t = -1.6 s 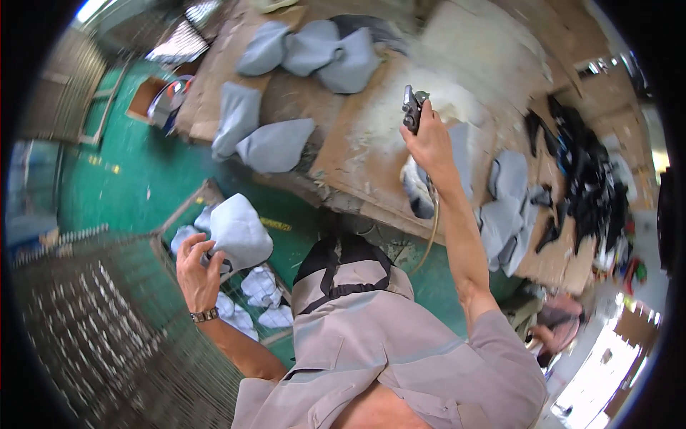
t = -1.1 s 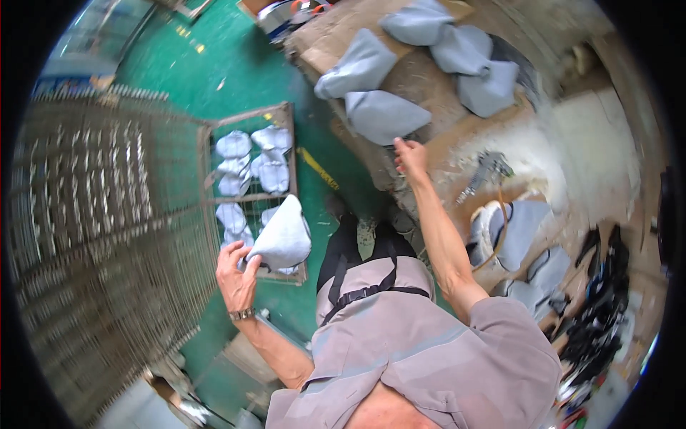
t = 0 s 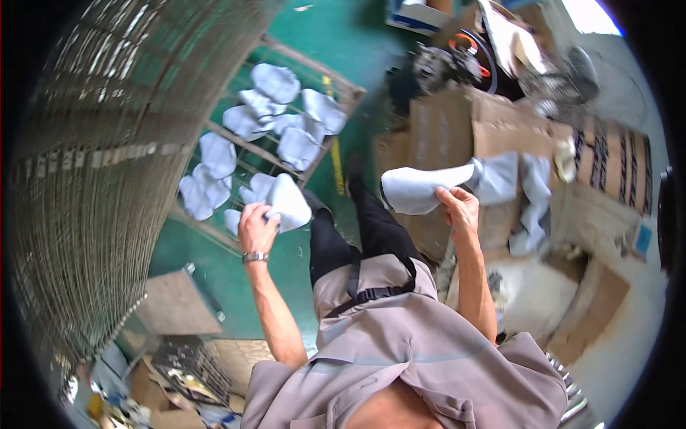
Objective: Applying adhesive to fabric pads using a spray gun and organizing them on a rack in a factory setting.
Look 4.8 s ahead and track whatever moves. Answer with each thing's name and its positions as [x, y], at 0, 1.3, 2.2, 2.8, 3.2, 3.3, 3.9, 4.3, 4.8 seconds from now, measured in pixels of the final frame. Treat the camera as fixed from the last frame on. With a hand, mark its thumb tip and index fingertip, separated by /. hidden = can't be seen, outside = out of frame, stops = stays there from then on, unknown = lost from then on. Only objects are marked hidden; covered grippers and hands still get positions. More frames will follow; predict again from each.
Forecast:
gray fabric pad: [286, 204] [226, 111] [244, 110] stops
gray fabric pad: [421, 188] [269, 77] stops
gray fabric pad: [493, 178] [493, 178] [481, 139] [243, 111] [218, 122] [221, 129] stops
three overlapping gray fabric pads: [534, 204] [534, 204] [534, 204] [534, 204] [534, 204] [534, 204] [534, 204] [534, 204] [554, 193]
left hand: [274, 219]/[265, 209] [227, 135]/[222, 131] [287, 169]/[285, 159] [289, 218]/[284, 214] [303, 236]/[297, 235] [303, 237]/[296, 236] [300, 171]/[298, 161] [514, 187]/[505, 180] [561, 188]/[555, 173]
right hand: [436, 189]/[440, 198] [349, 152]/[351, 146] [475, 159]/[478, 146] [253, 108]/[249, 103] [214, 141]/[208, 135] [228, 155]/[220, 148] [415, 184]/[419, 176] [508, 241]/[498, 242] [542, 243]/[539, 239]

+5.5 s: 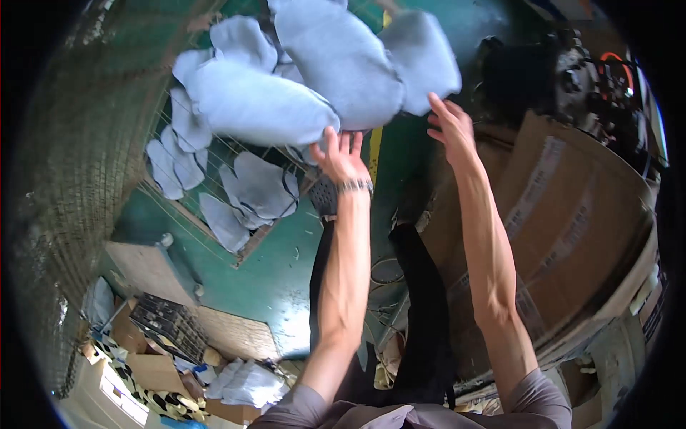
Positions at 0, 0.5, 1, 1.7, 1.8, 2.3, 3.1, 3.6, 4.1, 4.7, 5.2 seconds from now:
three overlapping gray fabric pads: [338, 70] [321, 98] [314, 100] stops
bunch of gray fabric pads: outside outside outside outside outside outside [440, 415] outside outside outside [148, 380]
black bicycle saddle shell: hidden hidden hidden [432, 402] [432, 402] [432, 402] [432, 402] [434, 416] outside hidden hidden
left hand: [328, 128]/[315, 131] [298, 180]/[312, 180] [299, 269]/[313, 250] outside/[408, 428] [405, 428]/[402, 415] outside [437, 426]/[446, 417] outside unknown
right hand: [428, 98]/[435, 103] [302, 141]/[302, 125] [377, 305]/[377, 290] [379, 422]/[375, 413] [385, 425]/[380, 412] outside [422, 425]/[422, 421] outside outside unknown

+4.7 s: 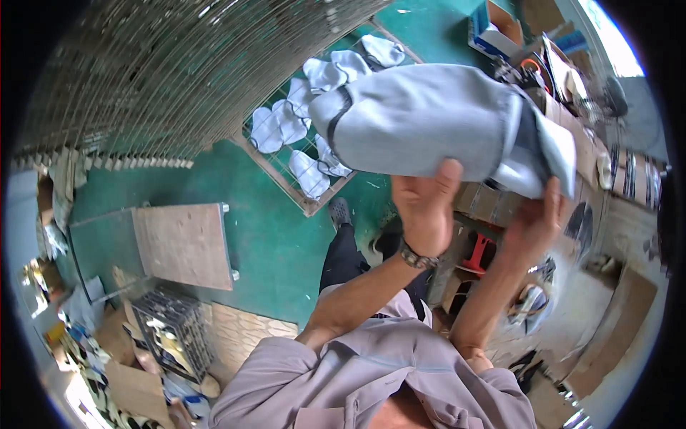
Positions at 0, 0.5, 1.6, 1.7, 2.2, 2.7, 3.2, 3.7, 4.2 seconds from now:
bunch of gray fabric pads: [445, 123] [348, 133] [310, 136] [309, 136] [308, 138] [311, 129] stops
black bicycle saddle shell: hidden hidden hidden hidden hidden hidden [393, 188] [382, 209] [387, 204]
gray fabric pad with black trim: hidden hidden [280, 147] [280, 148] [279, 146] [279, 165] [285, 154] stops
clinging gray fabric pads: hidden hidden [336, 175] [336, 175] [336, 175] [335, 163] [335, 144] stops
left hand: [451, 168]/[419, 135] [321, 153]/[309, 150] [291, 147]/[294, 164] [291, 151]/[297, 172] [292, 150]/[284, 143] [287, 168]/[279, 175] [283, 156]/[277, 154] [342, 175]/[331, 173] [340, 145]/[316, 138]
right hand: [555, 181]/[558, 175] [395, 115]/[397, 113] [335, 129]/[334, 127] [334, 129]/[334, 128] [351, 133]/[353, 132] [354, 172]/[363, 169] [378, 172]/[380, 161] [379, 180]/[379, 177] [370, 177]/[368, 172]

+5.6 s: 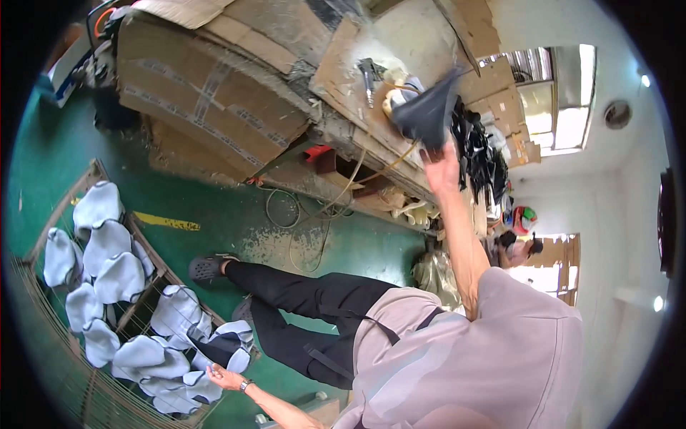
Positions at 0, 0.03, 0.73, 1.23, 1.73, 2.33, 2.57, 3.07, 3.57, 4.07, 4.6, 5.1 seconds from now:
black bicycle saddle shell: [429, 113] [451, 103] hidden hidden hidden hidden hidden hidden hidden hidden hidden hidden
clinging gray fabric pads: [223, 345] [225, 344] [205, 362] [215, 387] [217, 401] [159, 334] [164, 330] [171, 333] stops
left hand: [211, 363]/[208, 366] [210, 365]/[207, 368] [217, 366]/[211, 367] outside [240, 379]/[238, 359] [209, 354]/[211, 358] [205, 366]/[208, 377] [218, 357]/[223, 373] [229, 383]/[229, 389] [319, 365]/[321, 362] [308, 396]/[314, 393] [346, 328]/[339, 334]
right hand: [426, 147]/[416, 146] [421, 153]/[411, 152] [249, 349]/[230, 339] [236, 373]/[235, 369] [247, 393]/[248, 388] [154, 304]/[154, 294] [162, 308]/[161, 297] [189, 302]/[170, 292] [205, 311]/[190, 304] [232, 287]/[234, 282] [282, 254]/[272, 264] [320, 224]/[305, 222]

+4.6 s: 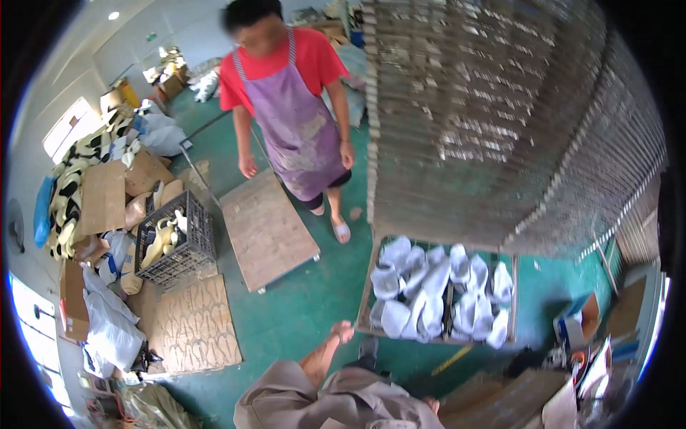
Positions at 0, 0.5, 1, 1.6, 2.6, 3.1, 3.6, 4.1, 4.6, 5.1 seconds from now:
left hand: [354, 327]/[351, 331] [331, 386]/[330, 378] [432, 371]/[432, 372] [407, 384]/[406, 380] [365, 411]/[363, 407] [371, 409]/[371, 409] [374, 408]/[373, 403] [377, 401]/[375, 400] [379, 399]/[376, 394] [383, 394]/[382, 390]
right hand: [420, 404]/[421, 396] [429, 428]/[431, 424] outside outside outside outside outside outside outside outside

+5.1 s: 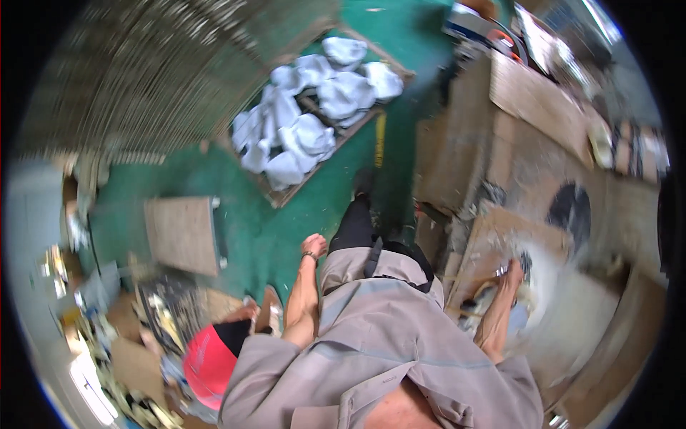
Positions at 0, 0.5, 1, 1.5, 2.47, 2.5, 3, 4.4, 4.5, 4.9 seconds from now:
metal spray gun: [521, 265] [522, 264] [531, 262] [555, 313] [470, 367] [474, 363] [459, 360] stops
left hand: [321, 235]/[320, 233] [458, 195]/[459, 198] [495, 217]/[483, 221] [496, 211]/[487, 218] [433, 235]/[433, 230] [441, 248]/[441, 240] [482, 342]/[501, 335] [530, 308]/[525, 312] [535, 287]/[531, 290] [464, 258]/[466, 259]
right hand: [513, 257]/[511, 259] [501, 258]/[506, 263] [507, 260]/[509, 263] [529, 316]/[526, 321] [461, 352]/[460, 356] [462, 350]/[462, 354] [519, 321]/[525, 315] [506, 317]/[518, 317] [492, 309]/[511, 310] [491, 307]/[512, 306]

